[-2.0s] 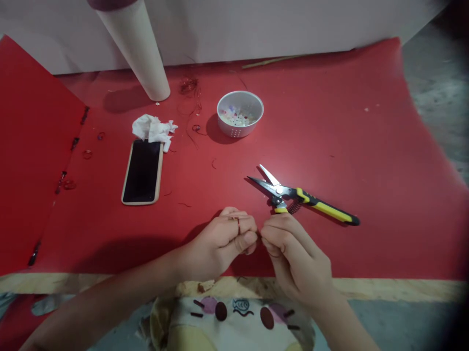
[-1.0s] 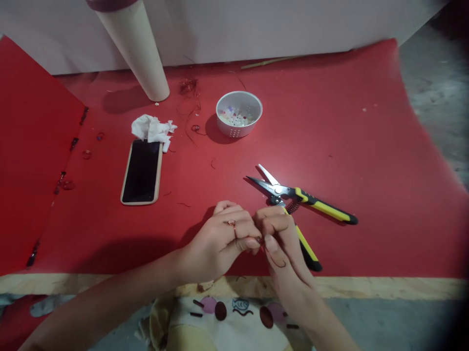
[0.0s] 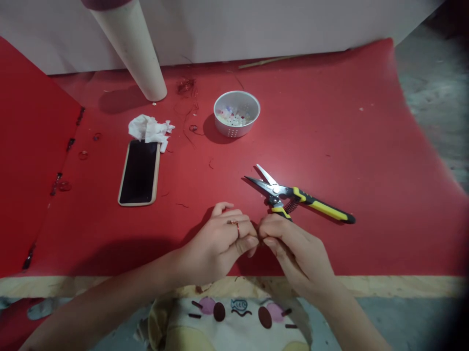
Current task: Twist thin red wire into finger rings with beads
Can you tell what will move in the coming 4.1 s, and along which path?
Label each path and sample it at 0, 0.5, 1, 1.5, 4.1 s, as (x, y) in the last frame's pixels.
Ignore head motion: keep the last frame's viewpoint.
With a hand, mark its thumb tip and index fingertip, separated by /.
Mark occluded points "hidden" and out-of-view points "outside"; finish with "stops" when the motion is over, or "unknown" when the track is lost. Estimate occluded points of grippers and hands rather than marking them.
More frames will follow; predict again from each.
yellow and black shears: (284, 197) (284, 197) (284, 197) (290, 207) (291, 241)
red wire ring with bead: (259, 238) (256, 236) (256, 228) (253, 219) (237, 199)
left hand: (258, 235)/(247, 256) (257, 230)/(244, 255) (256, 223)/(252, 244) (248, 214)/(249, 227) (233, 198)/(236, 208)
right hand: (265, 234)/(261, 249) (262, 234)/(258, 248) (270, 216)/(283, 183) (282, 228)/(296, 203) (344, 276)/(265, 236)

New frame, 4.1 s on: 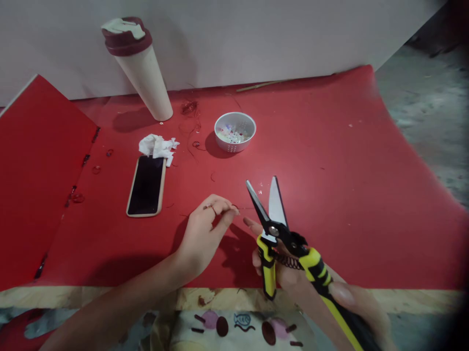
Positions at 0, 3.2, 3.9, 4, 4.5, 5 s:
yellow and black shears: (284, 249) hidden (283, 274) (284, 274) (289, 288) (285, 283)
red wire ring with bead: (237, 211) (242, 226) (242, 229) (243, 228) (244, 242) (237, 235)
left hand: (233, 209)/(237, 219) (243, 213)/(243, 207) (241, 228)/(235, 238) (243, 234)/(236, 236) (251, 246)/(238, 250) (247, 232)/(239, 240)

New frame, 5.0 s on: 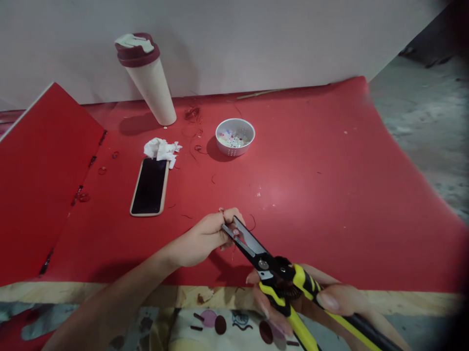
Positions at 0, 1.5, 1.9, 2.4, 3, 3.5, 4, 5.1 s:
yellow and black shears: (279, 278) (283, 247) (285, 245) (290, 256) (296, 273) (298, 283) (291, 262) (300, 275)
red wire ring with bead: (236, 233) (244, 216) (234, 212) (246, 215) (248, 230) (246, 233) (250, 226) (246, 218)
left hand: (245, 229)/(237, 238) (253, 205)/(238, 213) (234, 198)/(231, 213) (241, 211)/(230, 222) (244, 231)/(228, 233) (243, 237)/(233, 244) (251, 225)/(250, 229) (251, 220)/(250, 212)
right hand: (323, 306)/(262, 294) (328, 316)/(289, 252) (312, 302)/(281, 243) (296, 285)/(268, 229) (307, 315)/(266, 243) (337, 316)/(261, 272) (319, 289)/(280, 263) (330, 312)/(277, 262)

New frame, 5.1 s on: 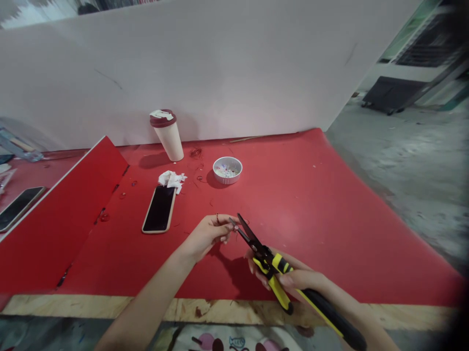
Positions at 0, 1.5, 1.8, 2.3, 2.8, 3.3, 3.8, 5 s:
yellow and black shears: (270, 263) (272, 266) (271, 267) (271, 267) (273, 270) (273, 271) (283, 292) (277, 221)
red wire ring with bead: (235, 227) (241, 237) (240, 238) (240, 238) (241, 242) (240, 242) (240, 263) (231, 215)
left hand: (238, 228)/(239, 224) (242, 239)/(242, 236) (242, 241)/(239, 238) (243, 240)/(241, 236) (244, 244)/(241, 238) (243, 245)/(240, 241) (242, 263)/(242, 255) (225, 214)/(224, 216)
right hand: (285, 282)/(256, 258) (308, 329)/(274, 276) (296, 306)/(269, 275) (290, 290)/(259, 273) (295, 294)/(274, 279) (285, 283)/(264, 284) (312, 338)/(253, 273) (259, 219)/(256, 204)

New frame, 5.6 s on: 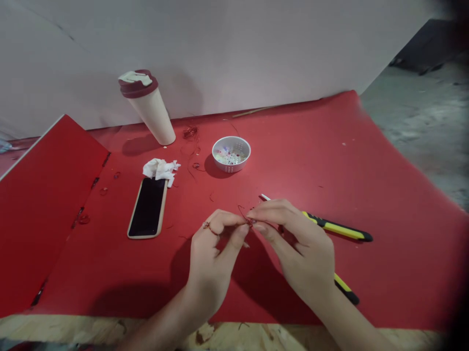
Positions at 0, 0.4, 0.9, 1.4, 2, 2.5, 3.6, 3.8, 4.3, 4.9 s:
red wire ring with bead: (249, 222) (251, 226) (244, 230) (247, 232) (248, 231) (248, 230) (243, 235) (242, 234) (240, 235) (240, 226)
left hand: (243, 226)/(246, 229) (244, 225)/(242, 231) (238, 224)/(224, 250) (238, 229)/(237, 250) (226, 226)/(228, 247) (242, 232)/(243, 236) (236, 224)/(238, 243) (236, 224)/(238, 243) (239, 228)/(241, 239) (235, 222)/(237, 236)
right hand: (254, 222)/(249, 224) (257, 228)/(248, 229) (244, 232)/(245, 238) (246, 227)/(247, 231) (249, 226)/(250, 231) (251, 233)/(249, 232) (253, 235)/(244, 241) (253, 235)/(243, 239) (252, 236)/(239, 239) (242, 230)/(236, 225)

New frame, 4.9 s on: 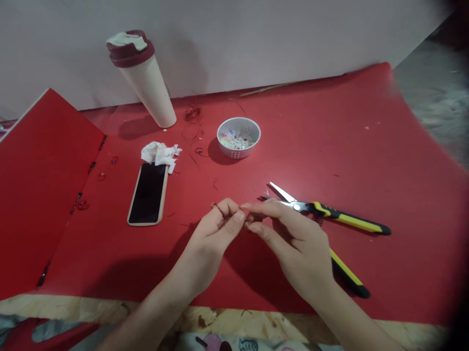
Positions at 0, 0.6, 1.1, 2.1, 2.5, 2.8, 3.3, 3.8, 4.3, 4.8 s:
red wire ring with bead: (248, 216) (251, 224) (252, 225) (249, 226) (249, 226) (247, 226) (248, 238) (252, 213) (251, 219) (249, 219)
left hand: (243, 212)/(243, 227) (245, 215)/(244, 231) (244, 216)/(239, 230) (242, 218)/(241, 232) (242, 218)/(242, 233) (235, 216)/(240, 236) (219, 227)/(248, 230) (242, 209)/(251, 210) (247, 220)/(246, 224) (246, 222)/(247, 224)
right hand: (250, 220)/(243, 216) (254, 221)/(254, 226) (257, 220)/(255, 226) (254, 220)/(254, 229) (253, 219)/(254, 229) (248, 220)/(254, 227) (247, 230)/(255, 241) (255, 217)/(257, 213) (253, 221)/(256, 219) (255, 221)/(256, 224)

